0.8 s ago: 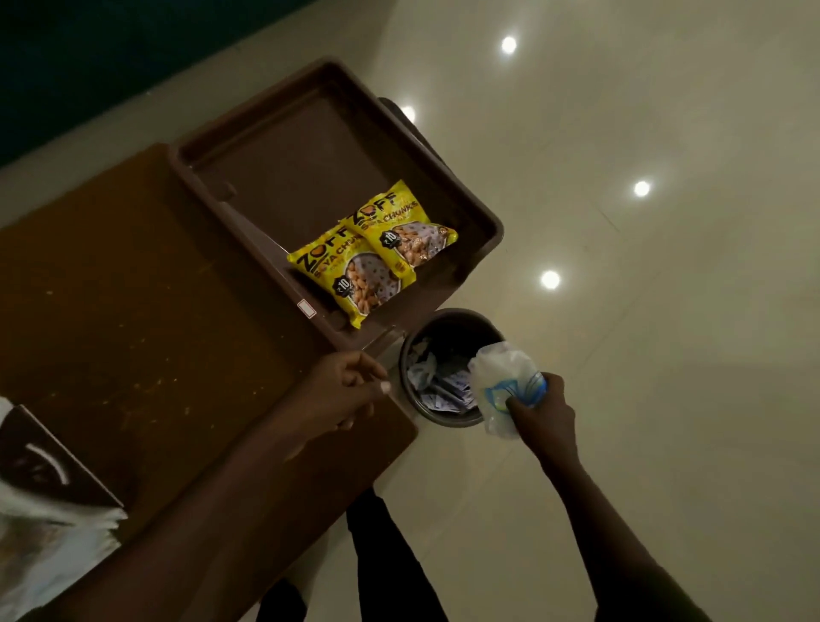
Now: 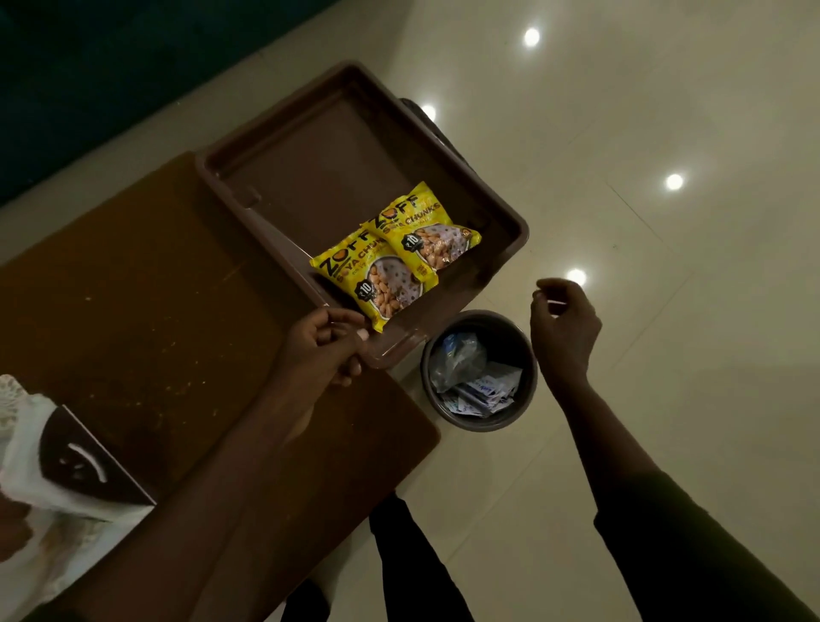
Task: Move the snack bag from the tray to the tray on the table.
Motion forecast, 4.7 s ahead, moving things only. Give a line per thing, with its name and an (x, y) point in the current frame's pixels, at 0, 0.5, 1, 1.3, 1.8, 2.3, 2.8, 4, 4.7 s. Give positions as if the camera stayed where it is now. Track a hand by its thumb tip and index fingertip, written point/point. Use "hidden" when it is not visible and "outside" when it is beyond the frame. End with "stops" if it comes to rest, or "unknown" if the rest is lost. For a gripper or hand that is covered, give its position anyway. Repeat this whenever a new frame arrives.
yellow Zoff soya chunks bag: (373, 276) (376, 272) (376, 273) (375, 268) (319, 262) outside outside outside outside
yellow Zoff soya chunks bag: (427, 231) (418, 226) (425, 237) (429, 233) (415, 214) (170, 201) outside outside outside
left hand: (366, 334)/(365, 320) (382, 243)/(360, 250) (370, 248)/(346, 276) (382, 262)/(350, 264) (303, 265)/(264, 250) outside outside outside outside
right hand: (540, 295)/(539, 284) (413, 214)/(434, 193) (416, 251)/(447, 207) (411, 235)/(423, 227) (411, 205)/(411, 186) (185, 174)/(198, 138) outside outside outside

